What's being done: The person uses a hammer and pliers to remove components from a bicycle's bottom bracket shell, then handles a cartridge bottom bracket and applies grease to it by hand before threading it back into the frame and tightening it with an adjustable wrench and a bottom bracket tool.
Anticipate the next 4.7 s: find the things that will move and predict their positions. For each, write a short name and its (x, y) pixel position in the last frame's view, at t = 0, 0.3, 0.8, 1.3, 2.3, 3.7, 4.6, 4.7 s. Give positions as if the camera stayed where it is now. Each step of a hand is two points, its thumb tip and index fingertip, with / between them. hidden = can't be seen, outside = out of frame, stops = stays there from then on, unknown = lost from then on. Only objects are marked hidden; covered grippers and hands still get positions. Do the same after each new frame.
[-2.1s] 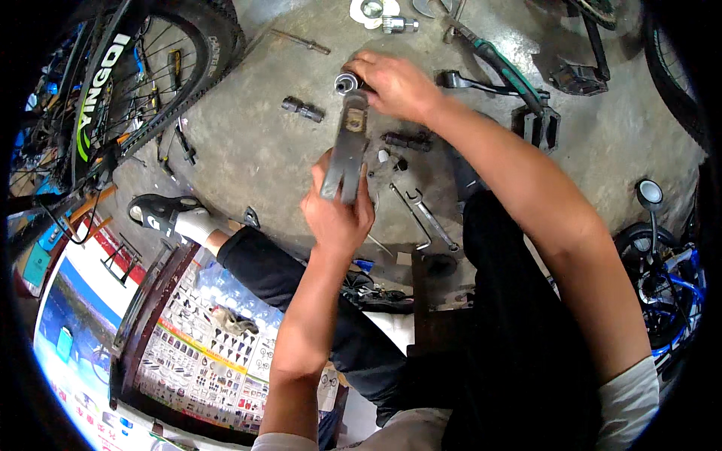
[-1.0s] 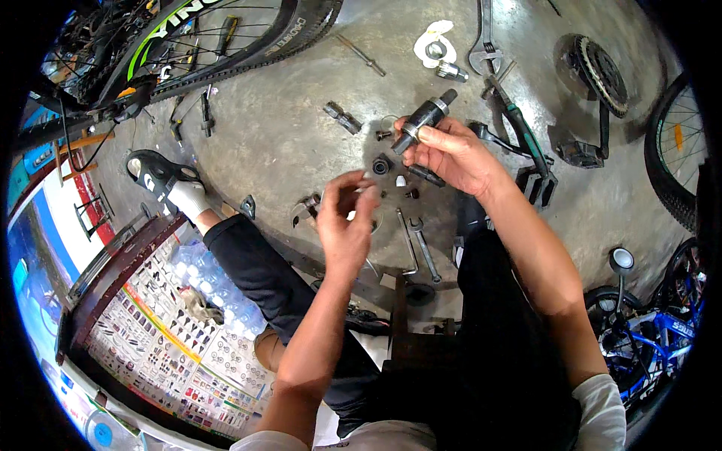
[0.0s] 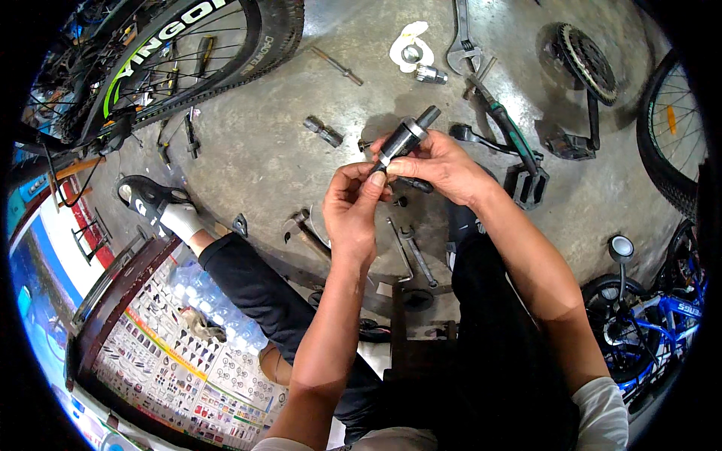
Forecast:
cartridge bottom bracket: (405, 138) (404, 138) (399, 153) (415, 150) (434, 133) (456, 92) (469, 87) (469, 86)
left hand: (377, 173)/(374, 166) (372, 174)/(373, 171) (363, 154)/(359, 151) (416, 119)/(410, 109) (436, 156)/(424, 140) (455, 107)/(446, 112) (460, 95)/(449, 95) (461, 92)/(450, 93)
right hand: (389, 168)/(376, 149) (388, 165)/(374, 150) (423, 138)/(408, 125) (416, 158)/(416, 111) (448, 125)/(449, 92) (466, 102)/(467, 58) (471, 107)/(480, 53) (472, 106)/(478, 55)

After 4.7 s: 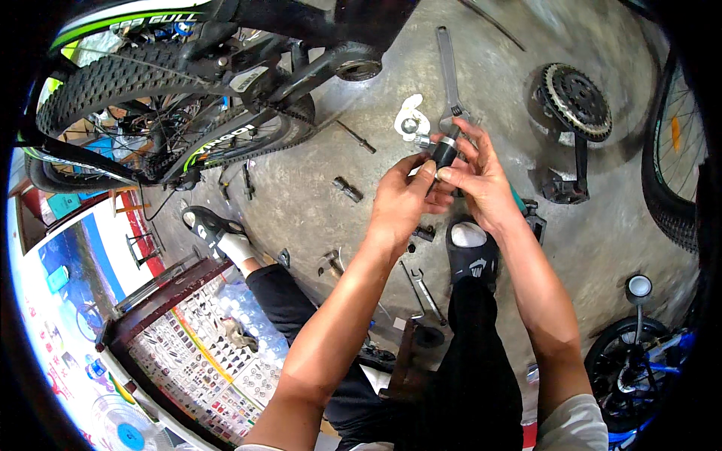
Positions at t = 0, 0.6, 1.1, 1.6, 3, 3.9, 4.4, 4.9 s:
cartridge bottom bracket: (444, 153) (401, 64) outside hidden outside (384, 66) (379, 69) (379, 69)
left hand: (431, 161)/(434, 159) (419, 273)/(420, 264) (425, 288)/(427, 281) (424, 288)/(426, 283) (418, 282)/(422, 280) (419, 276)/(423, 277) (420, 267)/(423, 266) (409, 245)/(412, 242)
right hand: (443, 171)/(455, 123) outside outside outside outside outside outside outside

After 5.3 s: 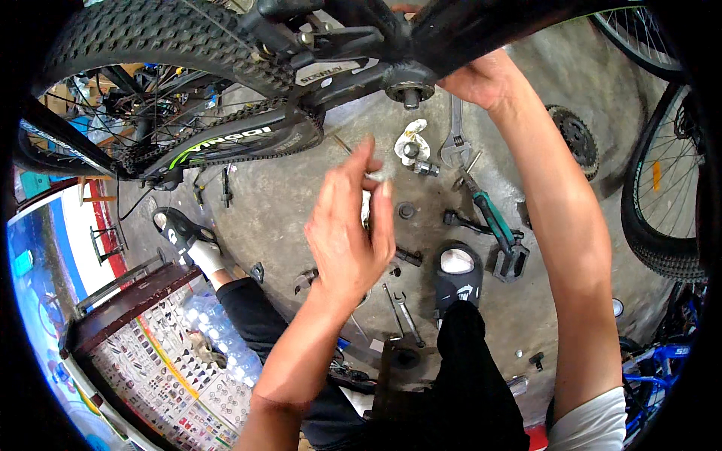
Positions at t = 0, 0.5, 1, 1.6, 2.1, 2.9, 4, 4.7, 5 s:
claw hammer: (307, 281) (307, 281) (307, 281) (307, 281) (307, 281) (307, 281) (307, 281) (307, 281) (317, 296)
left hand: (379, 185)/(368, 144) (375, 142)/(340, 84) (396, 141)/(338, 82) (389, 134)/(337, 83) (355, 131)/(334, 83) (418, 127)/(405, 149) (407, 294)/(399, 293) (343, 311)/(329, 308) (326, 301)/(313, 304)
right hand: (421, 14)/(403, 14) (418, 19)/(399, 17) (435, 24)/(411, 18) (407, 46)/(404, 40) (396, 53)/(405, 47) (392, 63)/(406, 43) (412, 74)/(403, 40) (517, 292)/(512, 284) (511, 298)/(508, 295)

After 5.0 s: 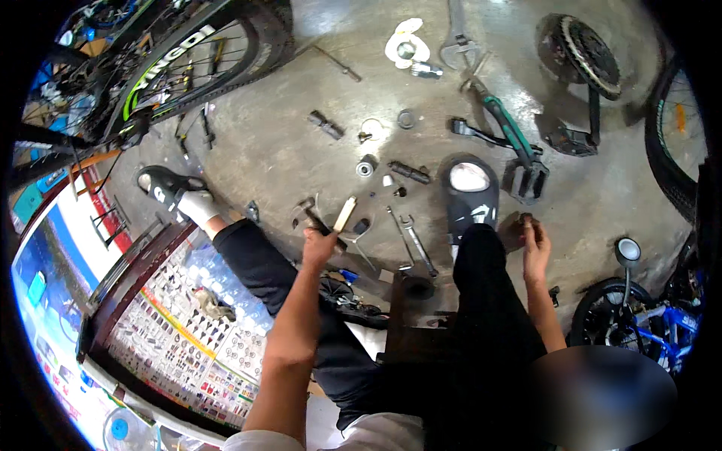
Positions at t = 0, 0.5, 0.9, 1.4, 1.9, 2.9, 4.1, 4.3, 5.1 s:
right hand: (533, 227)/(530, 223) (521, 227)/(529, 225) (520, 231)/(527, 228) (520, 231)/(526, 229) (519, 232)/(526, 230) (519, 150)/(535, 134) (504, 149)/(510, 133) (507, 154)/(511, 139) (448, 89)/(457, 73)

